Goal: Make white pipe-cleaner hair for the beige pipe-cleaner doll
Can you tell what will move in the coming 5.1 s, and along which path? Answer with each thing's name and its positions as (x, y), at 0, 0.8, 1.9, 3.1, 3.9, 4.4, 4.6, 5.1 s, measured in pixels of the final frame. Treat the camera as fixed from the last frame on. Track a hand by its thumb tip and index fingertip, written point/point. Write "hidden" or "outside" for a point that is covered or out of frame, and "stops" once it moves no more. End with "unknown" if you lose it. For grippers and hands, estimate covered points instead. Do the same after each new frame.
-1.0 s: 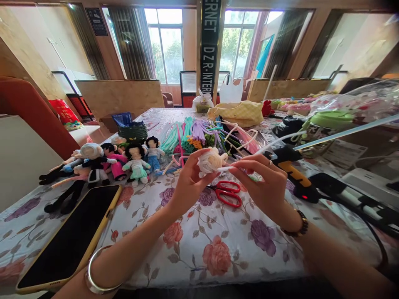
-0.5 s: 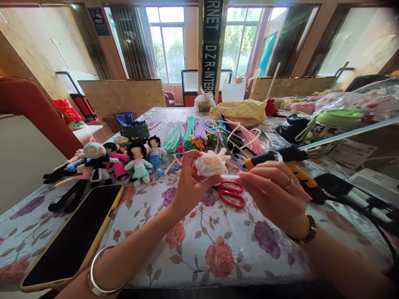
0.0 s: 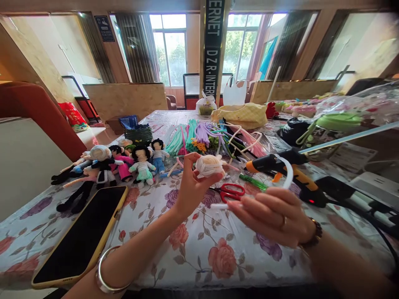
beige pipe-cleaner doll with white hair: (210, 166) (209, 165) (215, 170) (217, 168) (219, 165) (220, 169) stops
white pipe cleaner: (287, 181) (303, 221) (291, 186) (295, 187) (260, 172) (258, 174) (232, 171) (232, 171)
left hand: (223, 175)/(201, 159) (222, 174)/(201, 158) (228, 183)/(218, 157) (222, 175)/(220, 151) (210, 167)/(213, 152) (210, 166)/(217, 153) stops
right hand: (236, 202)/(231, 207) (226, 245)/(212, 229) (233, 178)/(230, 176) (232, 180)/(231, 176) (236, 171)/(239, 172) (236, 172)/(238, 174) (235, 174)/(237, 177) (236, 176)/(237, 178)

